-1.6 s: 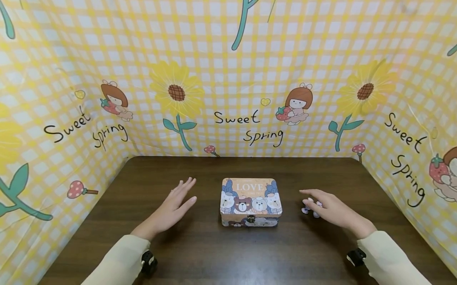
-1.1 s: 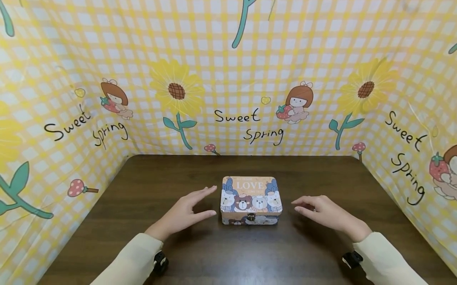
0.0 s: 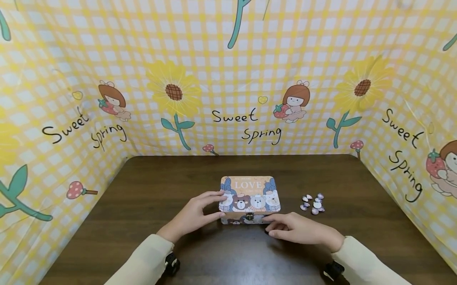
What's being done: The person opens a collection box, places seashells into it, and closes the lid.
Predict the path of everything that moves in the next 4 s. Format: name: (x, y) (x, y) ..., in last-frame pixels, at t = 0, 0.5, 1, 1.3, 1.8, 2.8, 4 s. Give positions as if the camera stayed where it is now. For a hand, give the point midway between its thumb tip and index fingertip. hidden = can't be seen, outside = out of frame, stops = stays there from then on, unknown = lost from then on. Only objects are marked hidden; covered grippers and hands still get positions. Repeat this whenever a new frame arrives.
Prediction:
left hand: (218, 206) (218, 205) (219, 205) (219, 205) (218, 204) (219, 191) (215, 167)
right hand: (257, 225) (249, 227) (243, 226) (241, 225) (241, 223) (244, 206) (271, 176)

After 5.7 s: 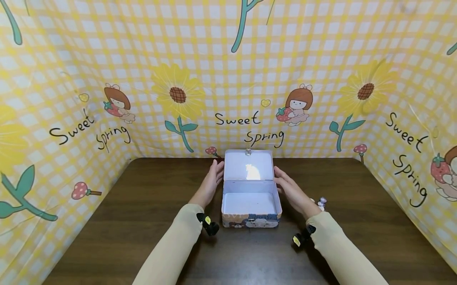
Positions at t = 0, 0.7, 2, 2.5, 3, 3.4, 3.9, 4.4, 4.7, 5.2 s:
white seashell: (320, 209) (320, 209) (320, 209) (320, 209) (320, 209) (320, 209) (320, 208) (320, 206) (316, 200) (307, 192)
left hand: (213, 160) (216, 163) (220, 194) stops
right hand: (266, 171) (266, 174) (273, 181) (289, 182) (305, 187) (309, 198) (308, 207) (308, 206) (305, 200) (295, 192)

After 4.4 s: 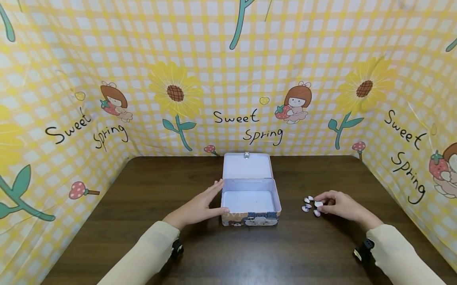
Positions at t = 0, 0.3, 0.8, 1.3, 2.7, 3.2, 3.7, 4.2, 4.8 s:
white seashell: (318, 203) (315, 198) (306, 190) (286, 187) (236, 195) (233, 201) (234, 207) stops
right hand: (307, 203) (304, 198) (294, 190) (275, 187) (226, 195) (224, 201) (227, 199) (246, 189) (274, 188)

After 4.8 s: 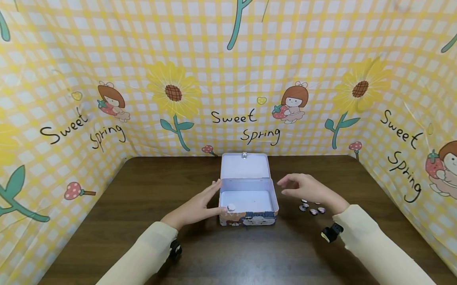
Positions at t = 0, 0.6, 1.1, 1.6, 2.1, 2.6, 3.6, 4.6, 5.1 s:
small purple-white seashell: (302, 208) (302, 208) (302, 208) (300, 203) (293, 189) (270, 185) (232, 190) (230, 196) (230, 196)
right hand: (272, 188) (289, 202) (291, 208) (289, 202) (283, 189) (262, 185) (224, 189) (227, 188) (247, 185)

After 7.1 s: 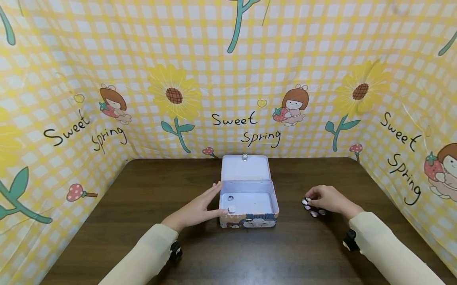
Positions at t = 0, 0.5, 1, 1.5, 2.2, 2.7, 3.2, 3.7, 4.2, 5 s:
small pale seashell: (308, 199) (303, 191) (286, 186) (261, 188) (241, 194) (236, 197) (243, 200) (249, 203) stops
right hand: (298, 200) (292, 191) (276, 186) (251, 189) (232, 195) (227, 198) (230, 197) (239, 194) (257, 191) (296, 192)

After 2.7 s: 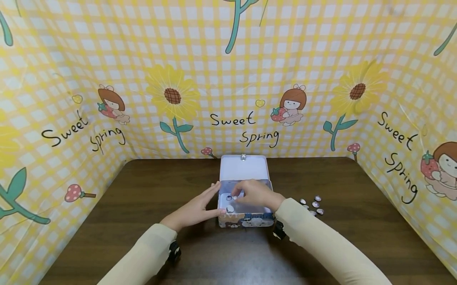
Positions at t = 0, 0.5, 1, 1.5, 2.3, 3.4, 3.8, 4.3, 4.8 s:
small pale seashell: (235, 197) (241, 200) (248, 202) stops
small purple seashell: (318, 199) (318, 199) (318, 199) hidden hidden (317, 198) (315, 194) (298, 187) (278, 186)
right hand: (226, 197) (229, 197) (237, 194) (256, 190) (295, 192) (307, 199) (304, 193) (288, 187) (268, 187)

